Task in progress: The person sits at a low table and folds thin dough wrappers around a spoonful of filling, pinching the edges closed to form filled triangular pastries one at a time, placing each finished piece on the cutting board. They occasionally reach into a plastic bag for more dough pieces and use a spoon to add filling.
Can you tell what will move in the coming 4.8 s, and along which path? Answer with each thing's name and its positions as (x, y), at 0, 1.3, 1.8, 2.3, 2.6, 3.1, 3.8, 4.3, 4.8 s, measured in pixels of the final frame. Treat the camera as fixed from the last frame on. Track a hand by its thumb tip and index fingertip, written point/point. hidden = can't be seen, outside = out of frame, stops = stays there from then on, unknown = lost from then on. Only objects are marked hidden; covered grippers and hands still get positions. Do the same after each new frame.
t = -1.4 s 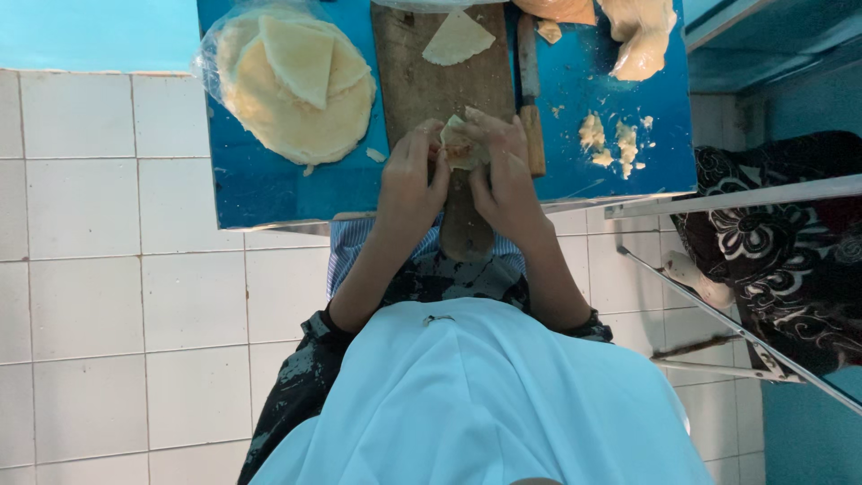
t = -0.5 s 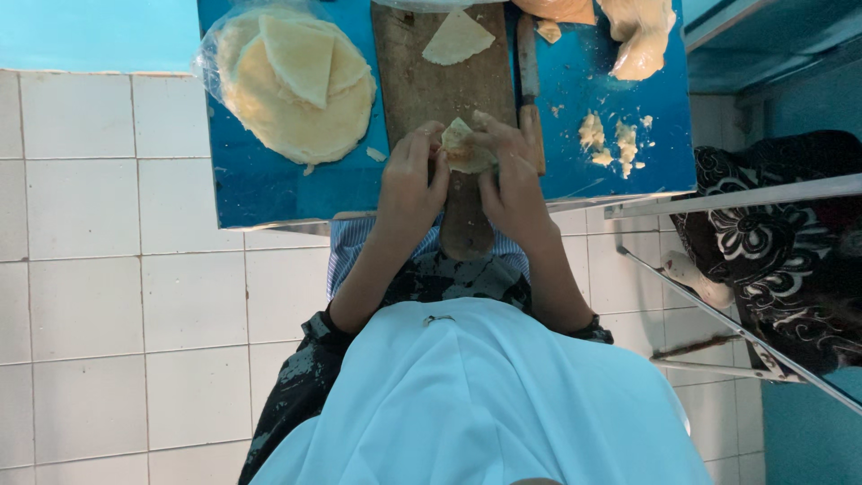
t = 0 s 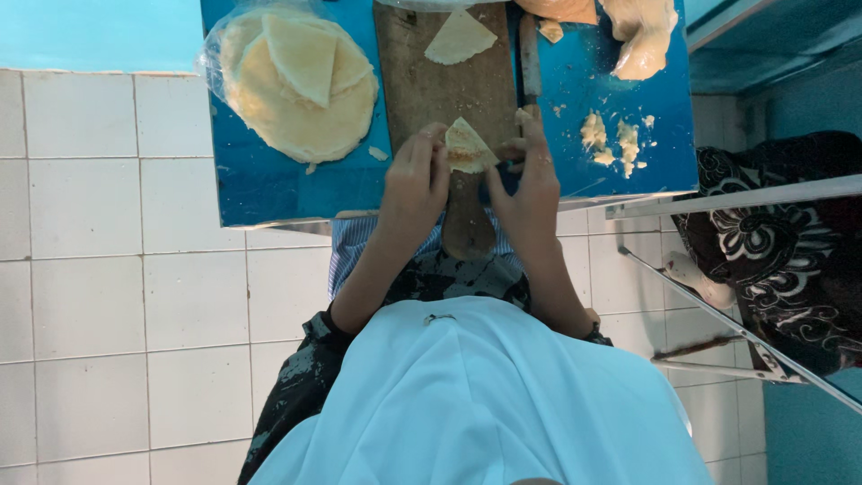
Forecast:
small filled dough pastry: (466, 147) (459, 139) (460, 132) (461, 133) (464, 133) (462, 132) (463, 129) stops
left hand: (442, 153)/(442, 132) (448, 166)/(452, 150) (451, 156)/(453, 145) (451, 149)/(455, 137) (451, 143)/(453, 135) (456, 150)/(455, 141) (453, 135)/(454, 131) (453, 139)/(455, 133) (451, 124)/(446, 90)
right hand: (490, 166)/(525, 113) (559, 130)/(596, 81) (465, 168)/(476, 119) (469, 144)/(496, 69) (476, 145)/(489, 76) (470, 152)/(469, 94) (477, 141)/(477, 88) (477, 135)/(484, 85) (470, 137)/(478, 80)

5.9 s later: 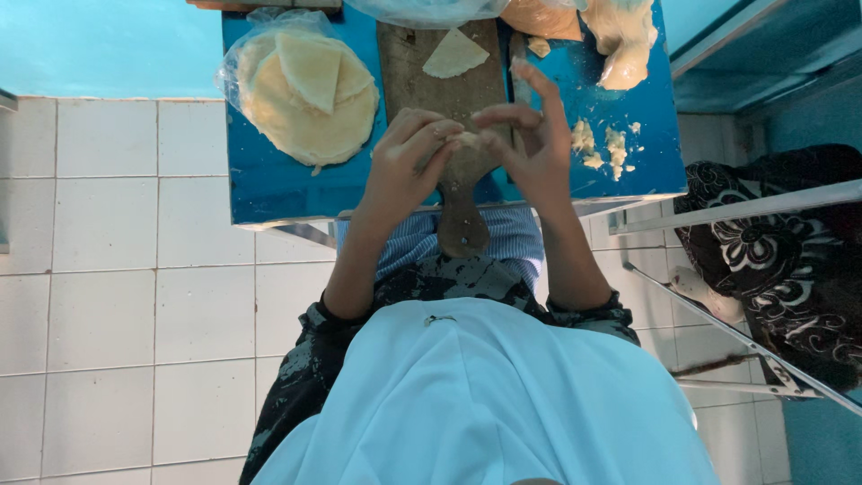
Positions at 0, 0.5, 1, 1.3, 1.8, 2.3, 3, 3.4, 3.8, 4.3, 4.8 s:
bunch of triangular dough wrappers: (311, 69) (311, 69) (311, 69) (317, 66) (387, 65) (378, 95) (380, 104) (381, 109) (378, 111) (408, 123) (419, 139)
thin triangular dough wrapper: hidden hidden hidden hidden hidden (467, 112) (448, 78) (448, 77) (462, 85) stops
left hand: (455, 147)/(457, 129) (448, 150)/(444, 134) (374, 119)/(357, 87) (320, 97)/(317, 68) (378, 57)/(375, 58) (361, 89)/(367, 81) (364, 92)/(369, 86) (366, 97)/(368, 88) (362, 101)/(364, 92) (399, 123)/(402, 116) (409, 127)/(410, 121)
right hand: (477, 140)/(515, 69) (458, 146)/(457, 84) (456, 29)/outside (470, 62)/(477, 2) (466, 104)/(487, 49) (478, 98)/(491, 48) (461, 60)/(482, 11) (468, 62)/(490, 7) (433, 241)/(460, 172) (448, 211)/(478, 158) (475, 131)/(500, 90)

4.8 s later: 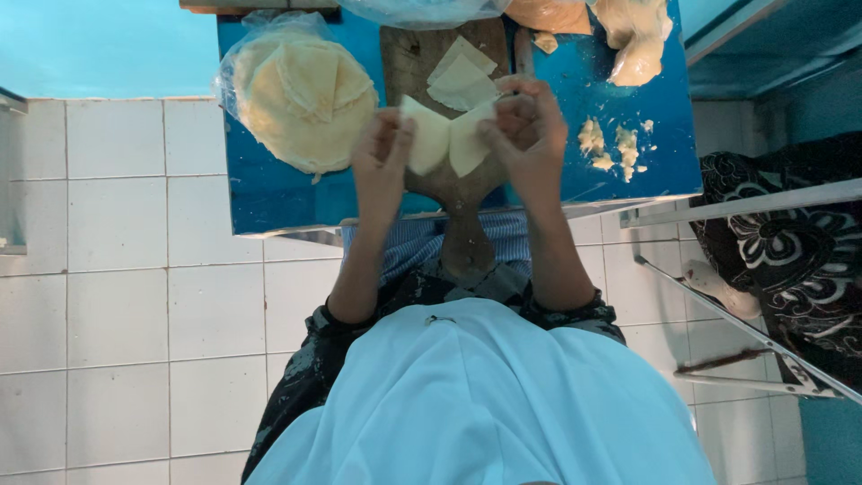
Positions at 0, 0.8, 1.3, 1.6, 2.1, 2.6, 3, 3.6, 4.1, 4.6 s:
bunch of triangular dough wrappers: (423, 135) (369, 132) (376, 135) (429, 121) (438, 136) (404, 145) (362, 144) (362, 144) (369, 143) (449, 146)
thin triangular dough wrapper: (470, 137) (470, 107) stops
thin triangular dough wrapper: hidden hidden hidden hidden hidden (448, 147) (464, 149) (475, 135) stops
left hand: (412, 124)/(412, 117) (451, 108)/(445, 88) (363, 124)/(352, 107) (418, 139)/(410, 133) (445, 146)/(430, 135) (389, 128)/(383, 121) (450, 146)/(445, 130) (450, 130)/(438, 105) (356, 136)/(345, 130) (443, 154)/(437, 147)
right hand: (479, 127)/(504, 84) (491, 104)/(506, 73) (500, 130)/(517, 104) (443, 143)/(458, 107) (450, 141)/(468, 98) (476, 129)/(490, 92) (507, 129)/(518, 98) (508, 128)/(517, 103) (499, 143)/(508, 124) (456, 154)/(473, 113)

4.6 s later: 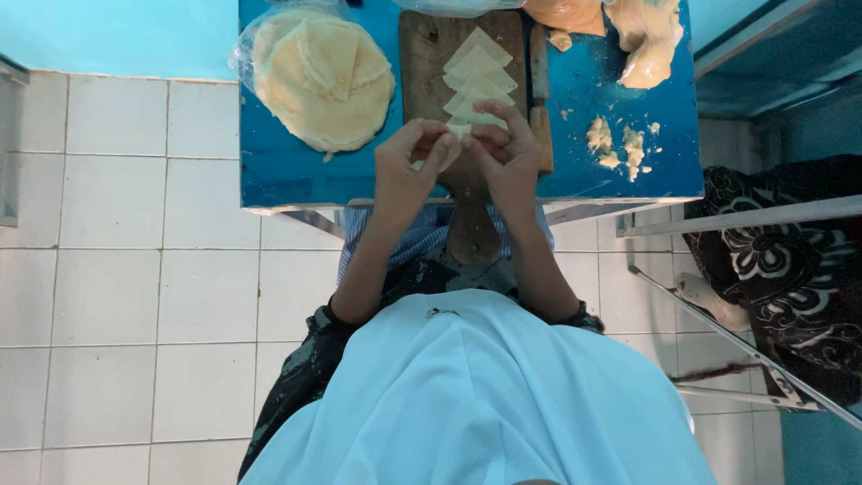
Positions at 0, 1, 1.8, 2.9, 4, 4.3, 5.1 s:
bunch of triangular dough wrappers: (457, 135) (386, 134) (390, 133) (487, 141) (488, 150) (483, 160) (483, 160)
left hand: (451, 141)/(446, 134) (470, 130)/(468, 118) (374, 127)/(374, 113) (462, 135)/(462, 112) (461, 148)/(456, 119) (473, 157)/(458, 122) (466, 161)/(453, 128)
right hand: (463, 142)/(482, 102) (510, 133)/(526, 105) (512, 140)/(528, 115) (508, 150)/(525, 105) (530, 141)/(542, 115) (646, 143)/(633, 131) (628, 137)/(621, 130)

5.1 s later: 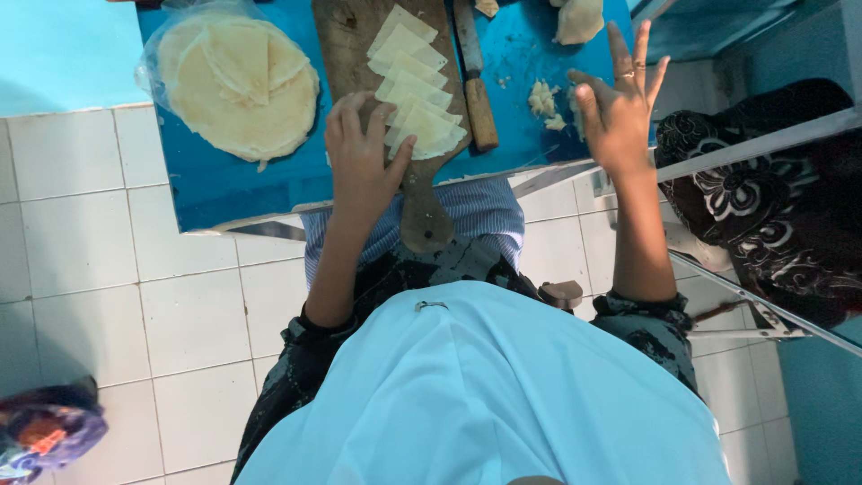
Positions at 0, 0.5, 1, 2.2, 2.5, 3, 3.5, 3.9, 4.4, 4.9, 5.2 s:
left hand: (412, 140)/(390, 107) (411, 140)/(391, 109) (410, 141)/(392, 109) (410, 141)/(392, 108) (406, 142)/(398, 115) (410, 147)/(408, 126) stops
right hand: (572, 88)/(567, 82) (585, 96)/(568, 97) (582, 101)/(561, 112) (568, 121)/(565, 119) (590, 95)/(568, 95) (453, 134)/(427, 113) (453, 131)/(429, 115) (457, 124)/(417, 105) (447, 111)/(420, 97) (596, 121)/(565, 102) (605, 122)/(583, 111)

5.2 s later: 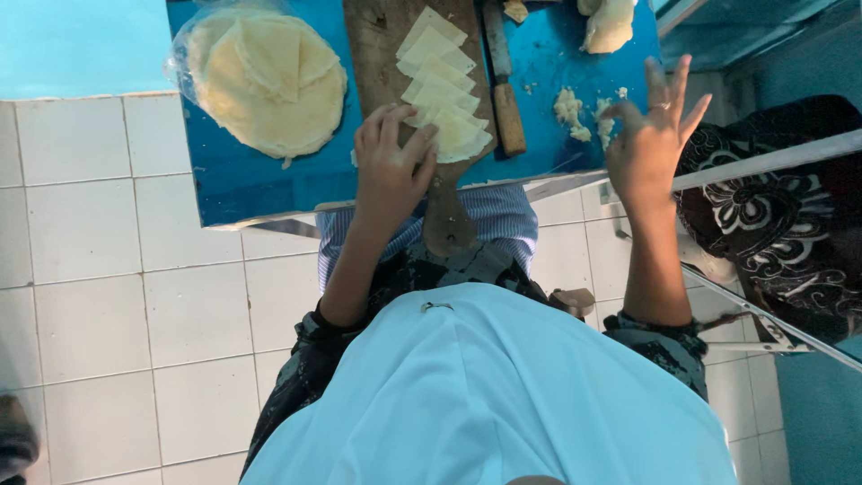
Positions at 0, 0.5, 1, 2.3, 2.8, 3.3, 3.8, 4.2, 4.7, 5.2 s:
left hand: (432, 151)/(430, 129) (437, 134)/(423, 95) (434, 131)/(421, 96) (431, 131)/(419, 93) (431, 130)/(418, 93) (429, 129)/(418, 92) (427, 127)/(418, 92) (428, 127)/(414, 85) (431, 129)/(416, 85) (431, 87)/(411, 47)
right hand: (624, 134)/(603, 123) (483, 105)/(436, 84) (473, 97)/(433, 78) (479, 75)/(445, 52) (477, 72)/(439, 47) (611, 92)/(571, 67) (616, 134)/(583, 116) (532, 82)/(497, 55) (466, 48)/(437, 21) (462, 48)/(428, 18)

